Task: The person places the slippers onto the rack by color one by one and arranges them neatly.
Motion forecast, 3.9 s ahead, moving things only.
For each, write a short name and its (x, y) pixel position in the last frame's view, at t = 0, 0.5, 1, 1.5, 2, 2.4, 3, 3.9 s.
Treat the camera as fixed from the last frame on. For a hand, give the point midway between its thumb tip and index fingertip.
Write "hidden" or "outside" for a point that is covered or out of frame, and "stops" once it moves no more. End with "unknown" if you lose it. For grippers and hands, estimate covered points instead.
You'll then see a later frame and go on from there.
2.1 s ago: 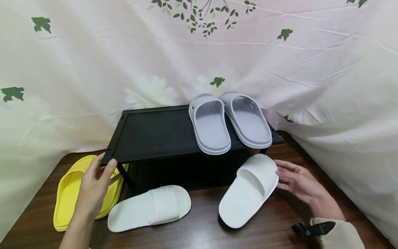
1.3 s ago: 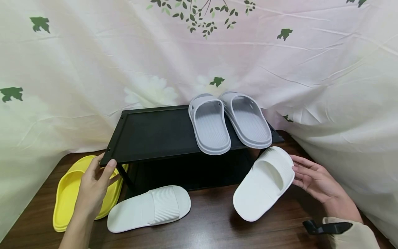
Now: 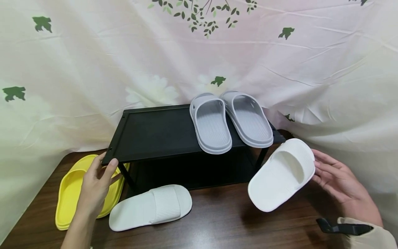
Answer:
white slipper: (282, 174) (287, 173) (288, 171) (289, 169) (292, 167) (295, 167) (282, 155) (235, 145)
right hand: (320, 158) (325, 157) (328, 155) (332, 153) (337, 152) (340, 150) (325, 131) (267, 107)

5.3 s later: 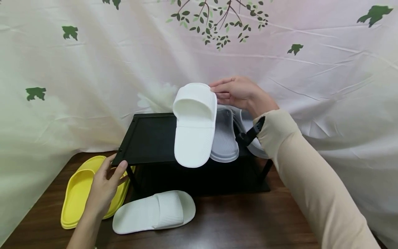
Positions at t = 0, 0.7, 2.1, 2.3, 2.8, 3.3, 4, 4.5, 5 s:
white slipper: (195, 124) (181, 121) (180, 133) stops
left hand: (126, 159) (125, 159) (125, 159) (125, 158) (125, 159) (125, 159) (123, 160) (120, 162) (119, 167)
right hand: (212, 87) (195, 88) (192, 105) (193, 103) (192, 97) (195, 91) (222, 83) (245, 94) (271, 103)

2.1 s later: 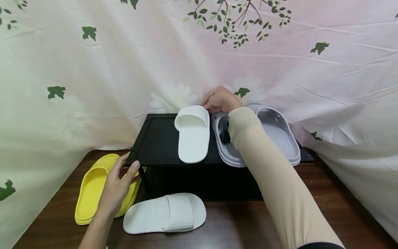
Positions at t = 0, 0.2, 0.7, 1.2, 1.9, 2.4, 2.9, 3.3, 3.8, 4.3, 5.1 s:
left hand: (138, 159) (138, 158) (138, 159) (138, 159) (136, 160) (133, 162) (132, 167) (132, 170) (136, 178) (133, 186) (132, 195)
right hand: (206, 106) (206, 104) (206, 97) (210, 91) (239, 84) (264, 95) (293, 106) (311, 120) (313, 142) (309, 150) (309, 156)

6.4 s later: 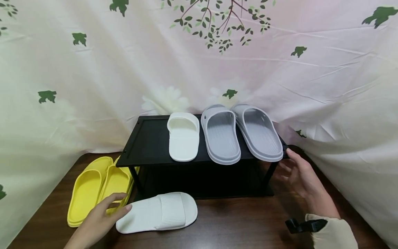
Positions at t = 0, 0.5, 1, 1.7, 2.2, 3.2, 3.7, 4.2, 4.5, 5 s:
white slipper: (157, 213) (160, 212) (162, 214) (162, 215) (162, 214) (162, 200) (161, 194) (161, 193) (161, 191) (159, 186)
left hand: (128, 203) (131, 212) (133, 220) (132, 220) (130, 214) (129, 198) (126, 194) (124, 194) (122, 194) (118, 192)

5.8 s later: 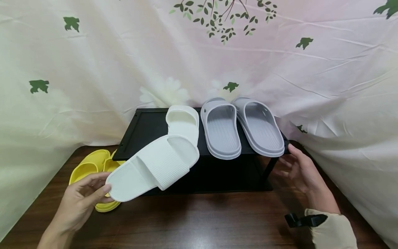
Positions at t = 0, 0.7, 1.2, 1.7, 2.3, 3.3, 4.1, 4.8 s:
white slipper: (152, 167) (148, 157) (143, 149) (136, 143) (131, 137) (135, 136) (142, 135) (143, 135)
left hand: (111, 183) (105, 180) (101, 175) (99, 170) (100, 168) (114, 164) (125, 159) (124, 159)

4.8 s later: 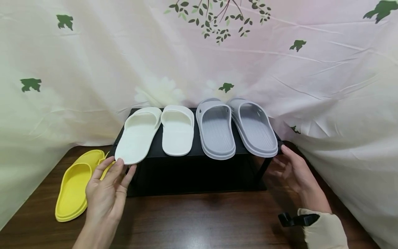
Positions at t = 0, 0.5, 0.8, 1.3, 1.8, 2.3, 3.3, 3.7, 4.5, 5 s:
left hand: (118, 159) (118, 159) (111, 160) (85, 159) (76, 161) (61, 173) (57, 198) (60, 204) (54, 197) (51, 198)

